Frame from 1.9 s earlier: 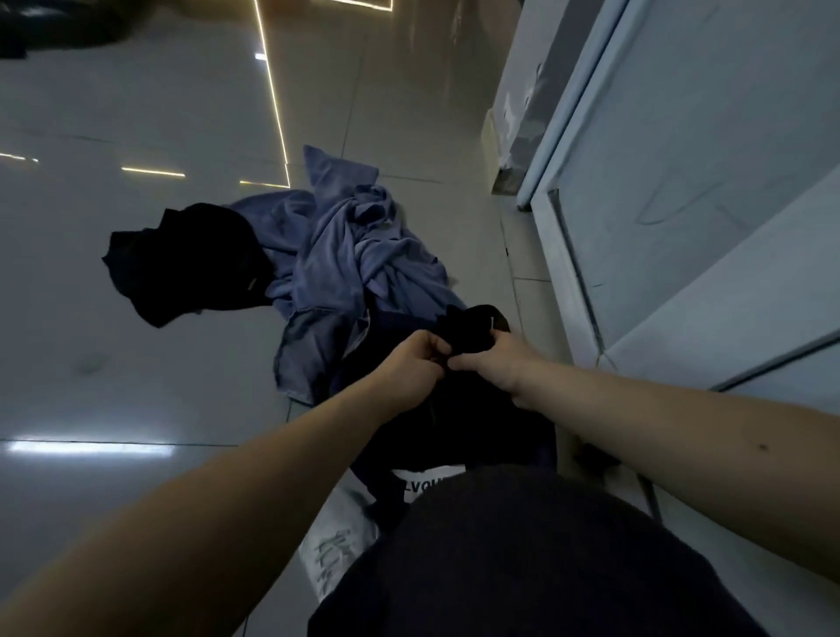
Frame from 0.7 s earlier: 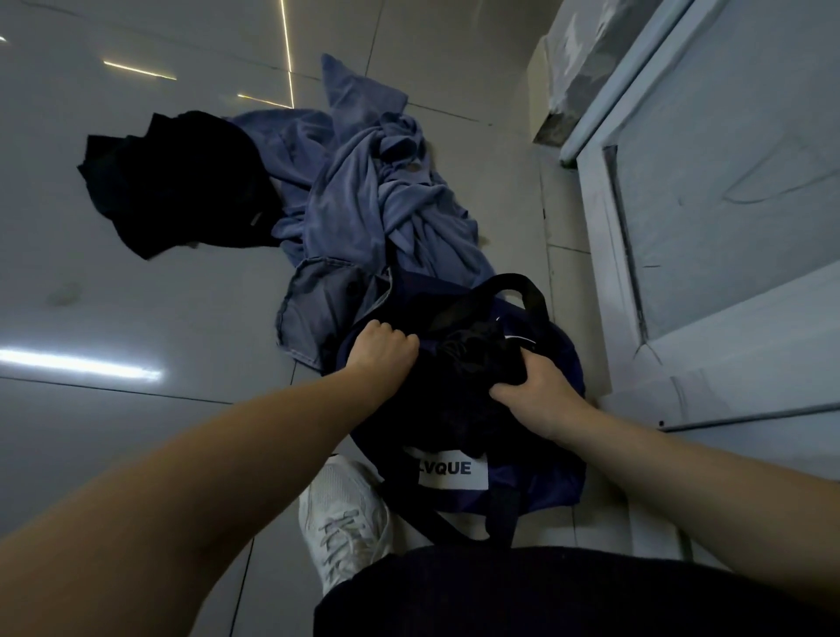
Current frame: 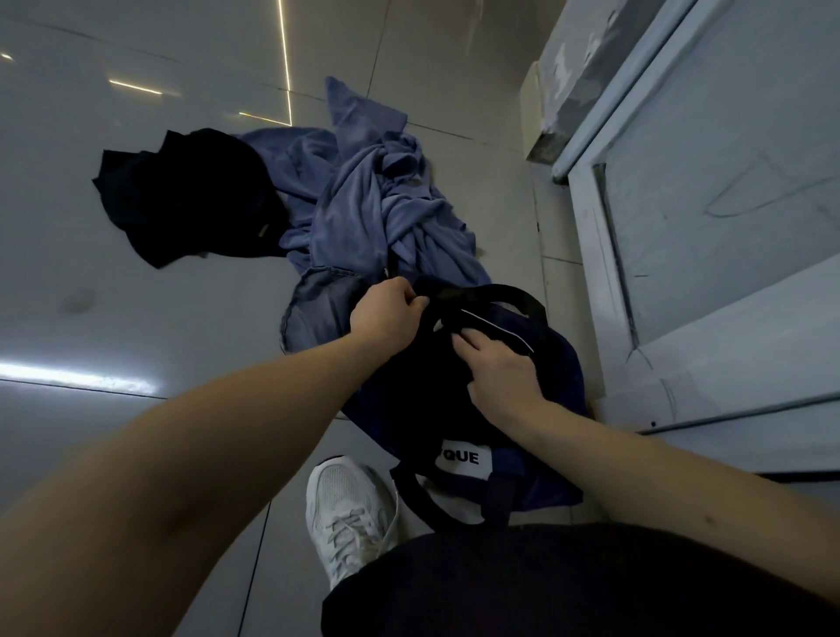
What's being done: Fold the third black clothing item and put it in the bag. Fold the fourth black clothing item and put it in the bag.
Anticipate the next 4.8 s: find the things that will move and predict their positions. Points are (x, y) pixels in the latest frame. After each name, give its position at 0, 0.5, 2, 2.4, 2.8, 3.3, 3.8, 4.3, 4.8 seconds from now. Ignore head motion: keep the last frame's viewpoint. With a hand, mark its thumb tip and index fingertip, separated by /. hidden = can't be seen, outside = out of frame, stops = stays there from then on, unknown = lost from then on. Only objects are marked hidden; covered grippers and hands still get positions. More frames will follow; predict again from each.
black drawstring shorts: (192, 197) (192, 197) (192, 197) (192, 197) (192, 197) (192, 197) (192, 197) (182, 191) (186, 218)
navy LVQUE duffel bag: (466, 401) (469, 398) (453, 396) (454, 393) (452, 391) (452, 384) (411, 342) stops
left hand: (422, 295)/(410, 307) (416, 344)/(413, 333) (381, 453)/(379, 449) (404, 448)/(403, 441) (386, 454)/(387, 437) (387, 448)/(394, 417) (256, 301)/(267, 285) (149, 263)/(156, 247) (153, 262)/(160, 260)
right hand: (475, 381)/(453, 342) (458, 419)/(448, 365) (448, 442)/(424, 380) (440, 421)/(402, 387) (413, 428)/(388, 389) (422, 437)/(398, 384) (305, 278)/(305, 271) (218, 231)/(214, 192) (216, 237)/(214, 233)

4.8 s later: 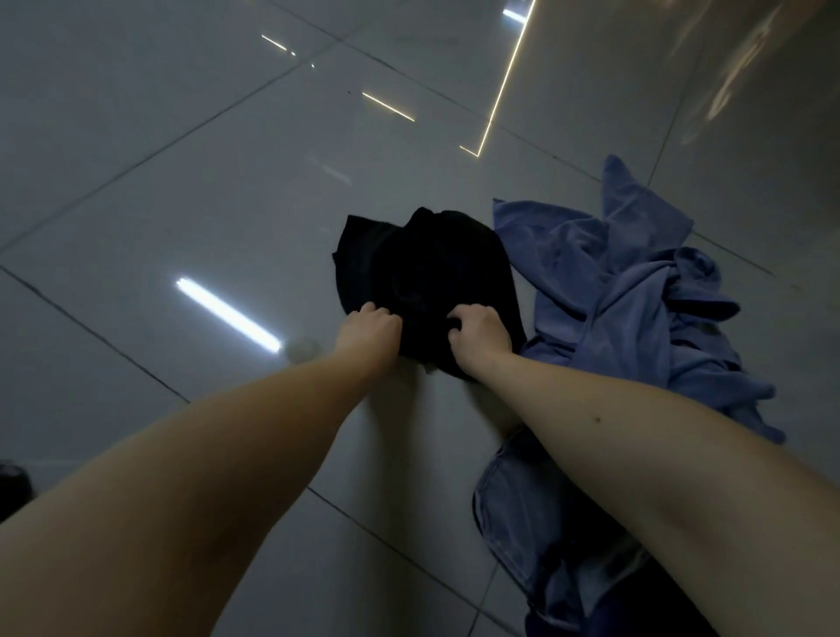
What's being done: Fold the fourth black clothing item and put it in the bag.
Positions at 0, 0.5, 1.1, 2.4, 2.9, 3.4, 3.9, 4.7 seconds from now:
black drawstring shorts: (427, 286) (402, 387) (291, 567) (258, 626) (270, 608) (278, 533) (303, 425) (294, 517)
left hand: (384, 332)/(389, 328) (339, 362)/(341, 359) (158, 591)/(215, 404) (196, 422)/(145, 367) (274, 435)/(223, 334) (149, 353)/(16, 341) outside (246, 402)/(201, 320)
right hand: (456, 326)/(451, 315) (453, 248)/(455, 274) (423, 410)/(453, 473) (228, 522)/(253, 414) (296, 414)/(229, 402) (439, 388)/(464, 396) (516, 285)/(567, 341) (452, 293)/(475, 325)

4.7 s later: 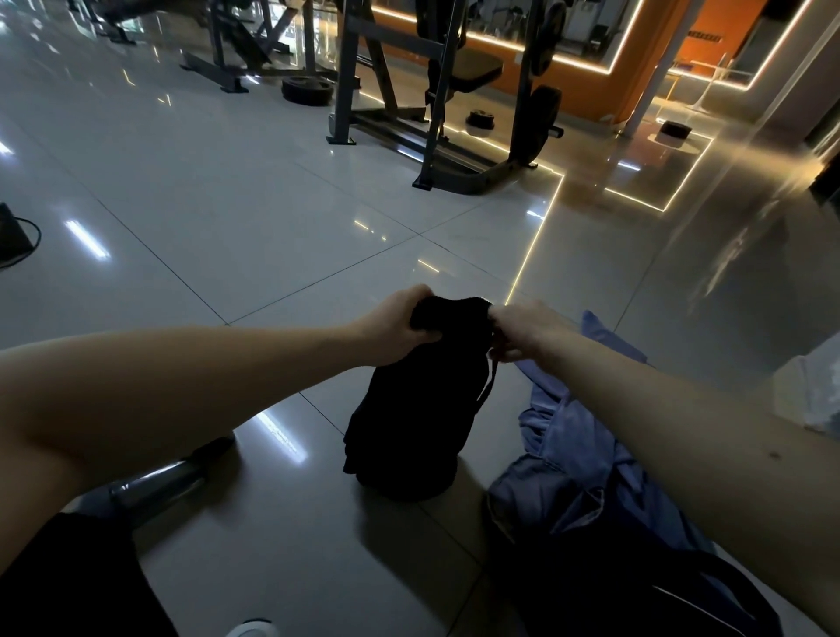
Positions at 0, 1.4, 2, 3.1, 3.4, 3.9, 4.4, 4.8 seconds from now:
black drawstring shorts: (420, 401) (390, 446) (386, 474) (396, 500) (395, 477) (398, 464) (387, 459) (388, 456)
left hand: (434, 334)/(429, 313) (353, 500)/(363, 474) (349, 550)/(367, 526) (373, 399)/(369, 390) (374, 381)/(369, 374) (360, 472)/(369, 471) (366, 570)/(391, 513) (371, 517)/(384, 503)
right hand: (483, 317)/(488, 330) (425, 503)/(424, 477) (419, 554)/(407, 533) (441, 405)/(444, 394) (426, 387)/(431, 379) (445, 484)/(450, 462) (444, 547)/(426, 480) (442, 523)/(425, 510)

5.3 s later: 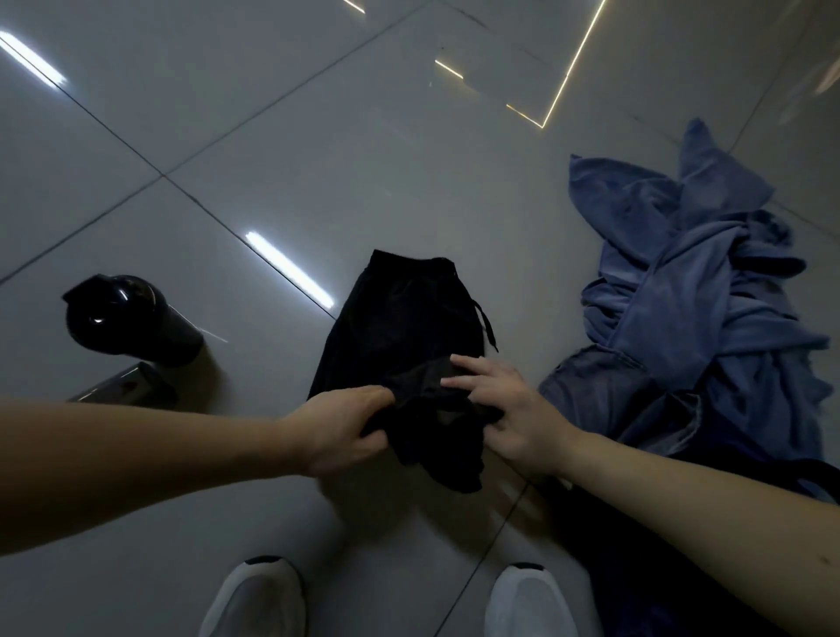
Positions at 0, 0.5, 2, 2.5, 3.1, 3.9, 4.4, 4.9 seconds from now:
black drawstring shorts: (407, 361) (403, 322) (412, 317) (416, 317) (568, 321) outside outside outside
left hand: (387, 432)/(390, 429) (392, 260)/(385, 249) (402, 298)/(346, 288) (403, 264)/(377, 293) (556, 282)/(516, 271) outside outside (786, 613)/(805, 561)
right hand: (479, 417)/(461, 411) (472, 290)/(465, 303) (422, 296)/(450, 300) (436, 304)/(432, 302) (626, 315)/(683, 253) outside outside outside

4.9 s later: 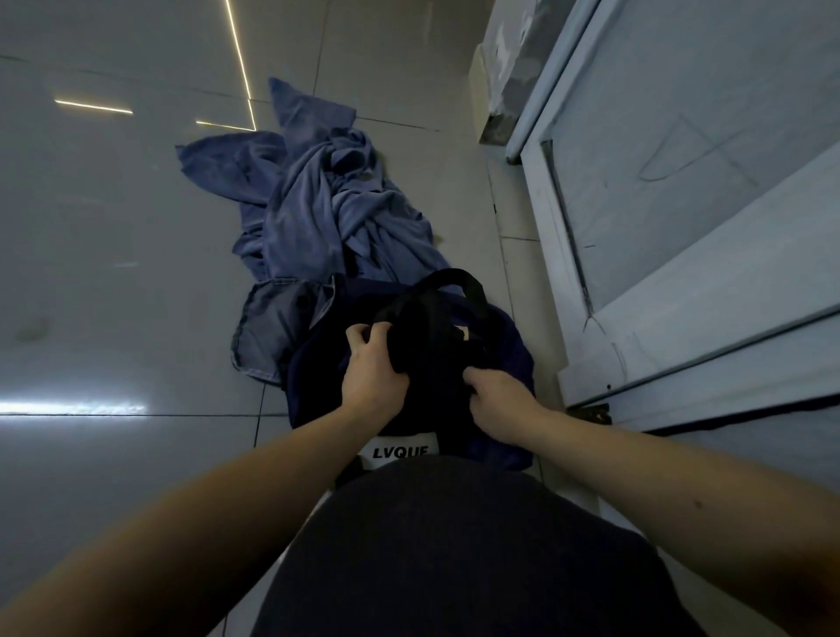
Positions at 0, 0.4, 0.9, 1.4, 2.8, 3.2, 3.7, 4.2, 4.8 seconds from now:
black drawstring shorts: (427, 348) (421, 348) (422, 345) (455, 361) (466, 361) (446, 363) (442, 364) (437, 369) (421, 382)
left hand: (402, 369)/(394, 333) (404, 365)/(390, 333) (399, 366)/(386, 328) (446, 382)/(433, 338) (471, 376)/(462, 345) (473, 377)/(443, 344) (466, 403)/(495, 373) (463, 409)/(490, 385) (425, 340)/(427, 340)
right hand: (475, 393)/(469, 399) (458, 429)/(458, 387) (490, 453)/(492, 436) (491, 423)/(507, 430) (494, 310)/(507, 331) (490, 308)/(503, 325) (506, 349)/(512, 348) (505, 333)/(503, 335) (463, 311)/(465, 301)

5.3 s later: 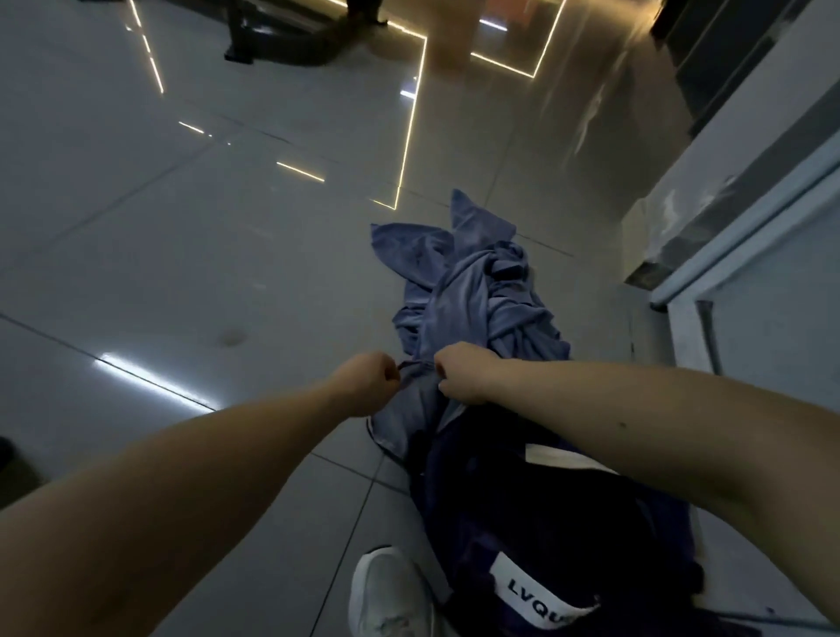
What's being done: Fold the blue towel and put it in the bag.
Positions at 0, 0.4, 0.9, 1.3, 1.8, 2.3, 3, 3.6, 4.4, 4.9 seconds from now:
blue towel: (457, 311) (456, 305) (435, 288) (390, 274) (239, 320) (228, 358) (269, 269) (146, 103) (173, 170) outside
left hand: (391, 382)/(380, 395) (378, 361)/(376, 362) (411, 291)/(411, 304) (362, 198)/(347, 216) (220, 124)/(182, 123) (184, 165)/(194, 202) (170, 279)/(157, 290) unknown
right hand: (448, 379)/(449, 379) (413, 332)/(444, 328) (415, 282)/(416, 297) (378, 203)/(378, 212) (231, 147)/(228, 155) (160, 225)/(179, 225) (273, 79)/(265, 79) outside outside outside

